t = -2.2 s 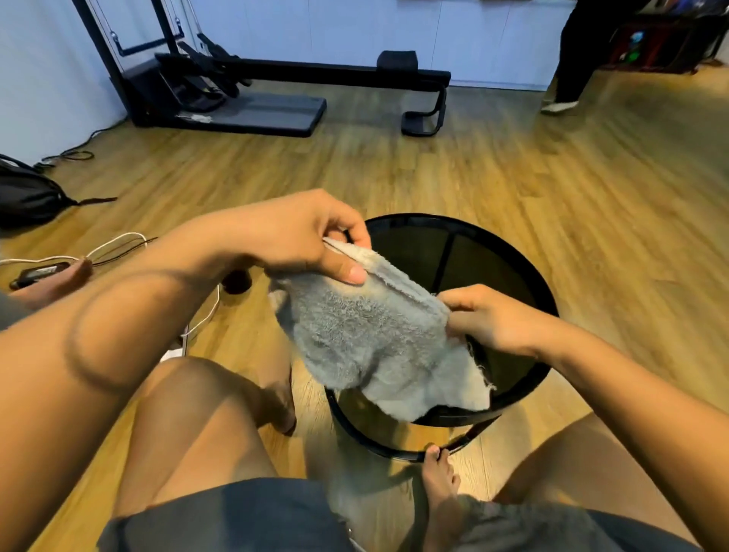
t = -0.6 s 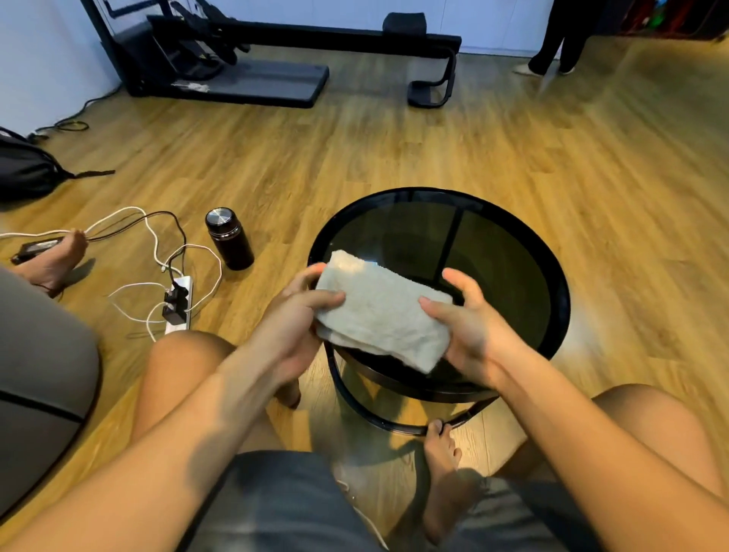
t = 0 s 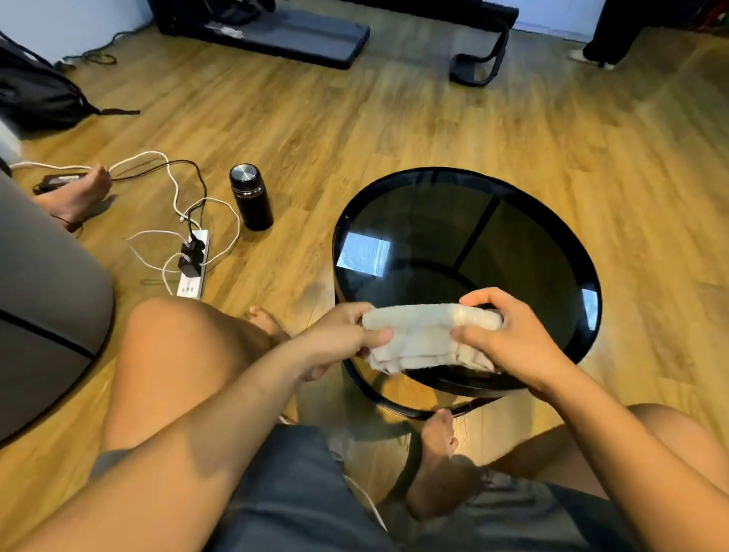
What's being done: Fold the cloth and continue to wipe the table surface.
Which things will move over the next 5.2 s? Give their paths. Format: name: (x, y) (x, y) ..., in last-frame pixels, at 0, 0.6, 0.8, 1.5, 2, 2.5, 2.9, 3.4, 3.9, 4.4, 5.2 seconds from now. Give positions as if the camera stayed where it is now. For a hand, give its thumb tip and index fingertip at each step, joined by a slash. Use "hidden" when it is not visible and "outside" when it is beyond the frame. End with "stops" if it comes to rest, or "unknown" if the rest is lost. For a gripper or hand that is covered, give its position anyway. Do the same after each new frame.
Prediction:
light grey cloth: (431, 337) (370, 323) (340, 258) (343, 288) (335, 259) (351, 217) (343, 219) (359, 188) (434, 176) (555, 228) (582, 268)
left hand: (388, 332)/(388, 329) (353, 342)/(352, 326) (313, 278)/(305, 279) (321, 290)/(323, 282) (330, 253)/(326, 261) (345, 203)/(338, 209) (346, 218)/(327, 210) (354, 219)/(337, 212) (351, 221)/(336, 213) (351, 221)/(336, 215) (343, 222)/(332, 217)
right hand: (452, 327)/(459, 310) (362, 306)/(360, 294) (348, 240)/(349, 225) (332, 295)/(344, 269) (337, 276)/(339, 254) (342, 226)/(344, 203) (333, 212)/(335, 212) (342, 183)/(353, 197) (426, 159)/(435, 171) (556, 218)/(557, 217) (571, 248)/(580, 261)

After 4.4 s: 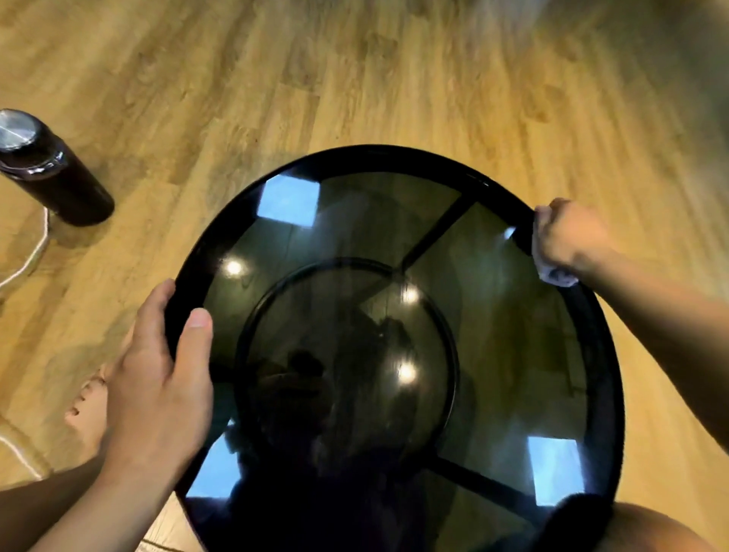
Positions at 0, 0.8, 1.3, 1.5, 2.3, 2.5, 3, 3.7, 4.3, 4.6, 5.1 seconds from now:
light grey cloth: (551, 257) (583, 321) (585, 479) (583, 446) (576, 385) (569, 470) (142, 543) outside outside outside outside
left hand: (189, 315)/(166, 277) (180, 304)/(163, 274) (172, 288)/(171, 267) (164, 291)/(162, 266) (180, 283)/(176, 266) (188, 295)/(198, 273) (164, 310)/(186, 291) (175, 483)/(202, 496) outside outside outside
right hand: (554, 240)/(558, 243) (573, 292)/(580, 307) (588, 473)/(602, 450) (619, 404)/(625, 395) (601, 368)/(606, 399) (595, 467)/(584, 494) outside/(160, 540) outside outside outside outside

